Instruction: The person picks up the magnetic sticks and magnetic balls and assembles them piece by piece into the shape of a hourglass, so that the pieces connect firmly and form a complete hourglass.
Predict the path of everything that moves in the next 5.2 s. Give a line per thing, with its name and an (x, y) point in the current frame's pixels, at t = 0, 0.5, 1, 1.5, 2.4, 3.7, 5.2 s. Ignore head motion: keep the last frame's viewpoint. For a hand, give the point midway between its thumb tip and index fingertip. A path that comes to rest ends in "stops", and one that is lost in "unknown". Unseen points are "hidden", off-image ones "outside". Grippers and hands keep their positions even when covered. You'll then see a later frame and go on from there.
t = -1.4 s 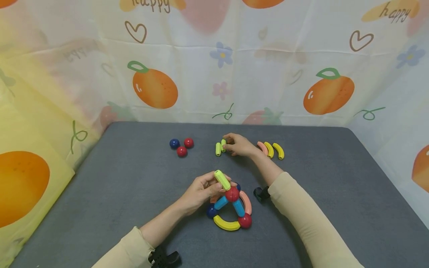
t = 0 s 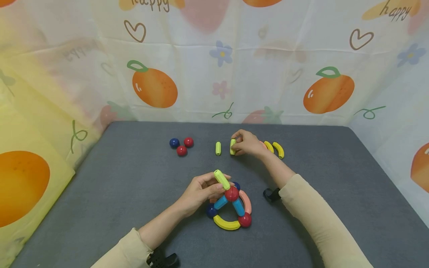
lime green magnetic stick: (233, 147) (240, 152) (241, 170) (238, 176) (237, 178) (234, 178) (225, 178)
left hand: (223, 180) (223, 181) (223, 181) (223, 181) (227, 191) (225, 195) (212, 184)
right hand: (227, 143) (234, 149) (236, 166) (234, 173) (235, 169) (234, 155) (188, 147)

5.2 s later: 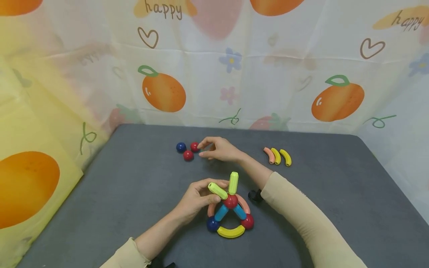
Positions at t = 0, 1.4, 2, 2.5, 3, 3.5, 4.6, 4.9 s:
red magnetic ball: (188, 156) (195, 159) (201, 158) (203, 174) (206, 179) stops
left hand: (220, 190) (216, 189) (215, 188) (217, 187) (216, 186) (212, 183) (209, 180) (210, 181)
right hand: (196, 152) (188, 159) (195, 157) (199, 173) (200, 179) (201, 178) (199, 147) (193, 142)

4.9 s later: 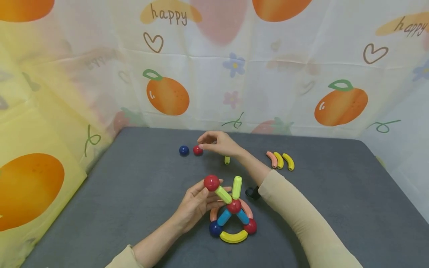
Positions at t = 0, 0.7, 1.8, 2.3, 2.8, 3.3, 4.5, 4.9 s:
dark blue magnetic ball: (184, 150) (184, 150) (192, 155) (192, 140) (218, 143) (240, 162) (243, 170) (244, 171)
right hand: (196, 145) (184, 148) (184, 156) (184, 141) (209, 143) (232, 160) (236, 171) (235, 171)

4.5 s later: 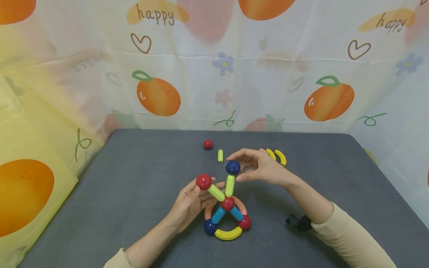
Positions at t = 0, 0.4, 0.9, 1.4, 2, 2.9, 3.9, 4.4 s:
yellow curved magnetic stick: (282, 156) (282, 156) (282, 156) (282, 156) (282, 156) (282, 156) (283, 155) (260, 137)
left hand: (206, 182) (207, 179) (212, 182) stops
right hand: (228, 169) (227, 169) (228, 170) (229, 170) (240, 160) (269, 144) (277, 155) (255, 136)

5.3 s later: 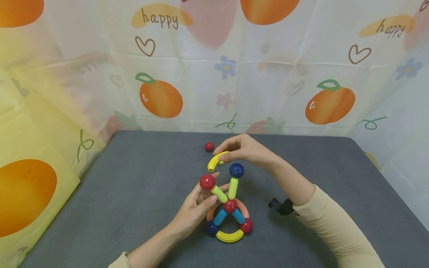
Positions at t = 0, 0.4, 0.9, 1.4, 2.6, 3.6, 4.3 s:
yellow curved magnetic stick: (217, 158) (216, 161) (217, 163) (217, 165) (218, 166) stops
left hand: (215, 184) (215, 183) (211, 176) stops
right hand: (214, 156) (211, 160) (214, 157) (213, 160) (227, 168) (225, 165) (217, 168)

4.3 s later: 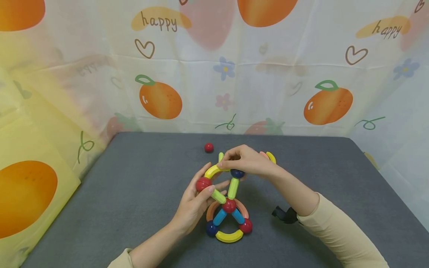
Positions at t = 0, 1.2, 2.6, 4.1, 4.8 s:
lime green magnetic stick: (221, 157) (221, 157) (221, 158) (248, 138) (242, 187)
left hand: (209, 173) (213, 181) stops
right hand: (216, 168) (239, 145) (214, 157) (242, 137) (237, 183)

